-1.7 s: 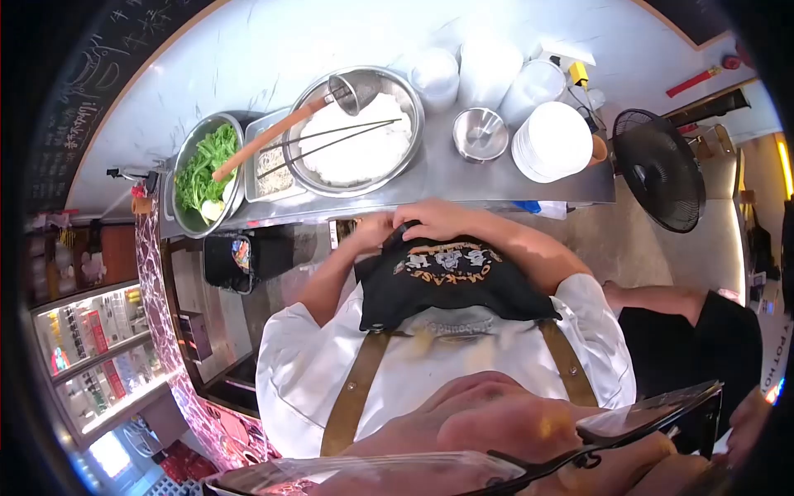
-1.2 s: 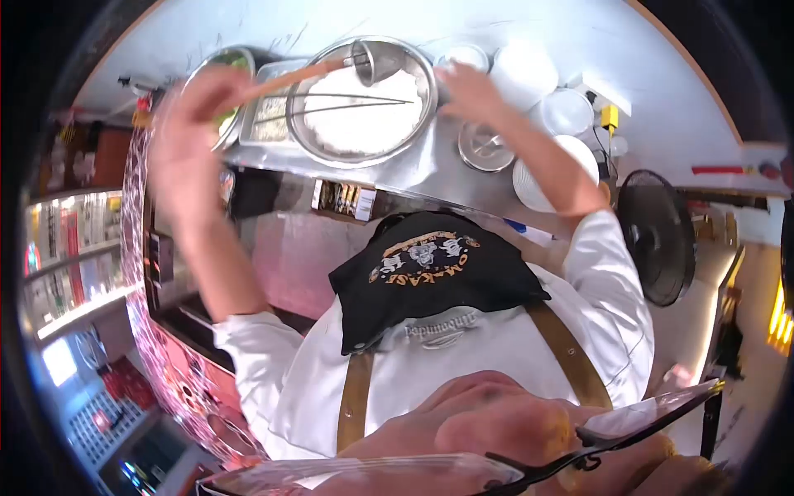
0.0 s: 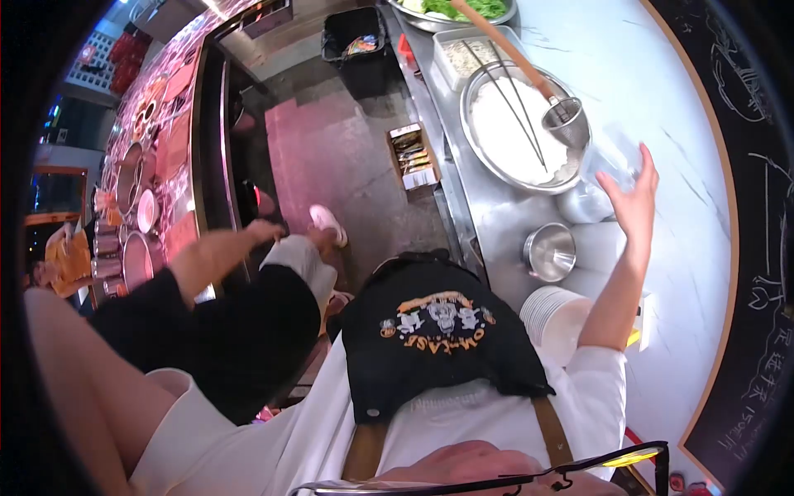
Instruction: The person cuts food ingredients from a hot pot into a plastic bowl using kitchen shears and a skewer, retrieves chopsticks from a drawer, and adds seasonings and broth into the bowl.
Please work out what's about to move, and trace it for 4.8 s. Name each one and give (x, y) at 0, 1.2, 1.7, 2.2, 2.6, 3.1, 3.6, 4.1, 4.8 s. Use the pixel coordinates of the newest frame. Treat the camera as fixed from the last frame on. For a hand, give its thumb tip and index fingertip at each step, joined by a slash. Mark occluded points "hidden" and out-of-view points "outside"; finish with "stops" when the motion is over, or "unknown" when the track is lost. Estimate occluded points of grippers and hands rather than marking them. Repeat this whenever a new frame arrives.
clear plastic bowl: (610, 161) (242, 272) (240, 380) (239, 393) (229, 397) (221, 397) (222, 361) (274, 312) (337, 280)
clear plastic bowl: (607, 166) (250, 266) (242, 376) (241, 391) (231, 396) (220, 393) (225, 361) (278, 312) (348, 279)
left hand: (275, 235)/(284, 233) (194, 433)/(181, 414) outside (245, 404)/(247, 397) (233, 408)/(236, 403) (227, 401)/(228, 393) (229, 365)/(228, 363) (271, 311)/(269, 310) (316, 282)/(308, 279)
right hand: (602, 175)/(644, 146) (267, 286)/(239, 225) (239, 375)/(227, 360) (216, 370)/(225, 368) (206, 352)/(211, 351) (208, 395)/(210, 388) (214, 372)/(208, 346) (275, 334)/(270, 292) (360, 300)/(349, 243)

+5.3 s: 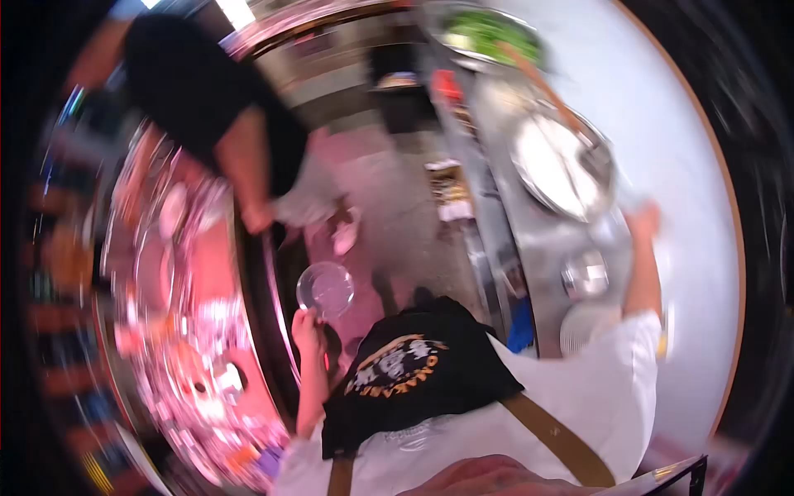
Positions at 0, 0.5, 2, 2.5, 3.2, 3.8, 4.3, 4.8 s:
clear plastic bowl: (325, 290) (274, 373) (224, 373) stops
black-handled kitchen shears: (222, 344) (222, 344) (221, 348) (215, 337) (197, 362) (205, 382) (205, 385) (198, 382)
thin metal skewer fork: hidden hidden (234, 413) (242, 422) (232, 410) (232, 433) hidden hidden
left hand: (316, 306)/(313, 310) (275, 398)/(278, 402) (242, 413)/(243, 417) (254, 430)/(259, 429) (243, 421)/(244, 418) (234, 437)/(236, 434) (232, 433)/(234, 431) (231, 426)/(233, 423)
right hand: (622, 212)/(649, 199) (369, 242)/(374, 243) (227, 353)/(218, 342) (215, 342)/(212, 339) (193, 364)/(186, 358) (199, 382)/(191, 383) (201, 385)/(194, 381) (194, 386)/(187, 381)

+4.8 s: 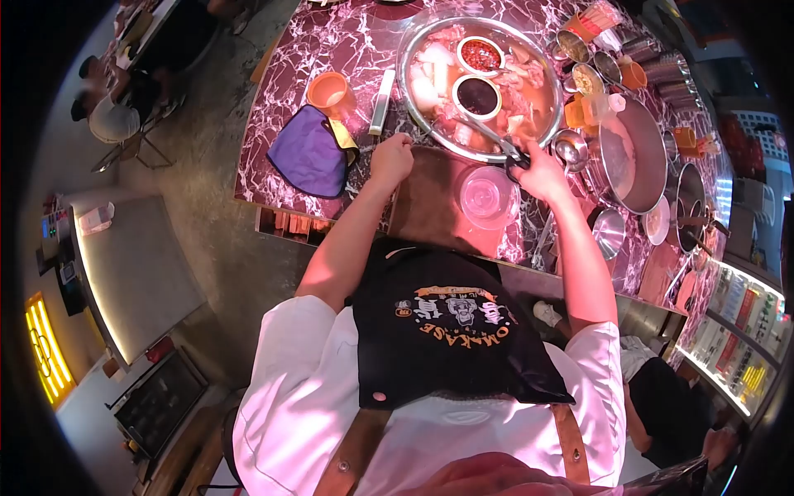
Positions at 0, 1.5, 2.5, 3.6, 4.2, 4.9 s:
black-handled kitchen shears: (504, 146) (545, 153) (535, 166) (557, 182) (535, 233) (532, 232)
thin metal skewer fork: hidden (469, 148) (482, 148) (477, 142) (473, 199) (468, 205)
left hand: (407, 143)/(408, 141) (457, 153)/(456, 152) (473, 155)/(473, 153) (461, 155)/(464, 156) (450, 207)/(456, 208) (449, 213)/(455, 209)
right hand: (513, 170)/(523, 145) (554, 178)/(562, 160) (541, 192)/(555, 164) (564, 216)/(573, 194) (555, 264)/(559, 238) (548, 269)/(560, 240)

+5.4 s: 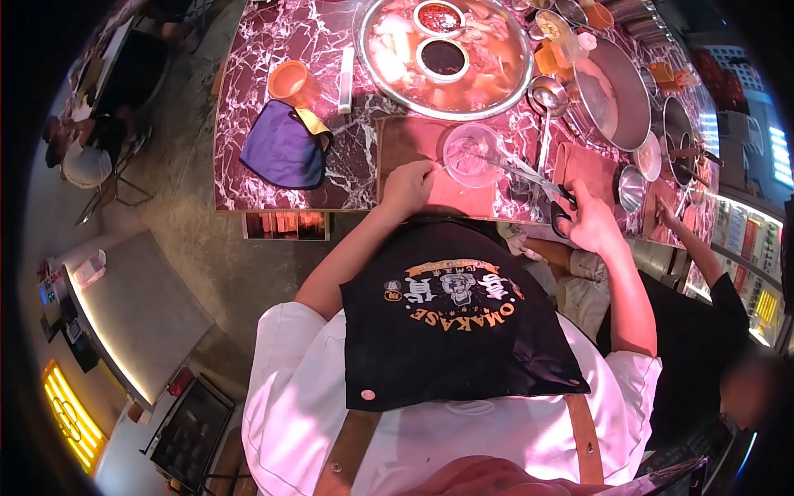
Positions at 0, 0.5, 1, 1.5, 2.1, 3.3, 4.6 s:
black-handled kitchen shears: (541, 184) (521, 179) (532, 93) (538, 91) (526, 106) outside (528, 196)
thin metal skewer fork: (452, 159) (442, 171) (473, 86) (470, 85) (428, 94) (397, 29) (447, 162)
left hand: (433, 174)/(435, 169) (420, 181)/(420, 175) (454, 96)/(453, 97) (454, 96)/(454, 94) (410, 101)/(412, 105) (391, 47)/(388, 45) (429, 171)/(433, 166)
right hand: (563, 221)/(569, 191) (541, 210)/(544, 187) (552, 116)/(557, 98) (564, 121)/(562, 98) (548, 134)/(553, 109) (483, 10)/outside (549, 229)/(553, 203)

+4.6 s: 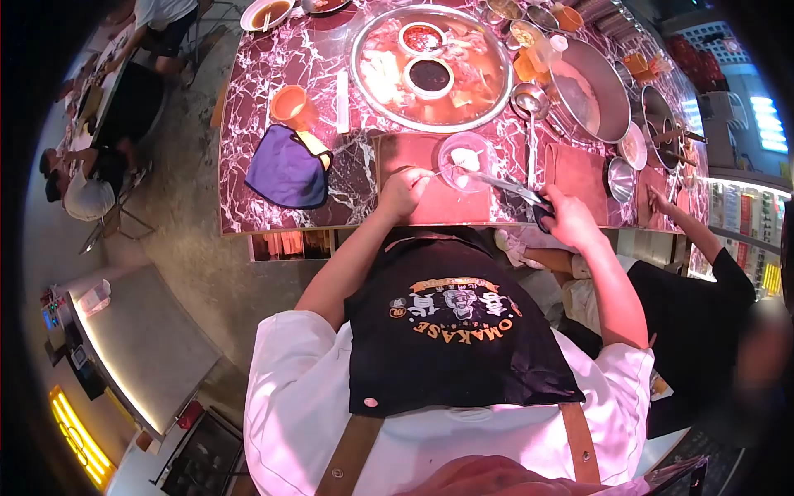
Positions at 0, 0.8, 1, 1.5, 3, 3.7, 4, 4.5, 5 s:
black-handled kitchen shears: (521, 192) (518, 196) (507, 185) (529, 141) (419, 46) (431, 55) (511, 148) (541, 175) (424, 37)
thin metal skewer fork: (442, 170) (441, 180) (446, 179) hidden (383, 78) (385, 95) (424, 151) (411, 168) hidden
left hand: (426, 180)/(429, 175) (432, 190)/(435, 187) (433, 192)/(435, 186) (364, 99)/(360, 100) (384, 94)/(384, 92) (387, 108)/(385, 104) (421, 181)/(422, 173) (387, 198)/(389, 193) (363, 78)/(362, 80)
right hand: (544, 221)/(545, 195) (539, 232)/(545, 202) (525, 212)/(529, 185) (554, 173)/(555, 147) (445, 55)/(436, 37) (453, 67)/(451, 44) (532, 169)/(529, 148) (565, 199)/(562, 178) (450, 44)/(444, 28)

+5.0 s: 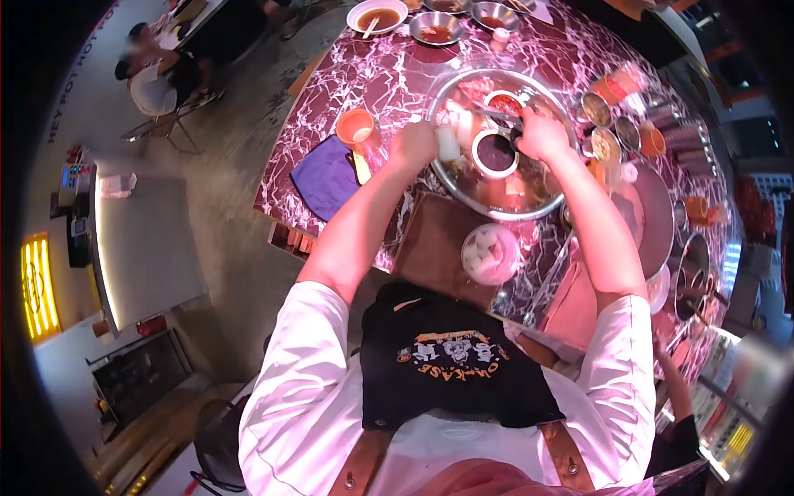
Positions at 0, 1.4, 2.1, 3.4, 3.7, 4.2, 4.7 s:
black-handled kitchen shears: (504, 120) (503, 99) (506, 109) (543, 259) (509, 299) (540, 259) (554, 213)
thin metal skewer fork: hidden hidden hidden (479, 236) (456, 278) (445, 227) (491, 197)
left hand: (432, 137)/(431, 136) (452, 128)/(454, 125) (452, 115)/(448, 113) (455, 251)/(459, 245) (438, 288)/(440, 283) (426, 236)/(427, 232) (471, 201)/(468, 199)
right hand: (524, 139)/(527, 119) (524, 118)/(522, 108) (527, 127)/(528, 114) (544, 300)/(565, 271) (512, 334)/(526, 314) (541, 292)/(558, 276) (562, 235)/(569, 222)

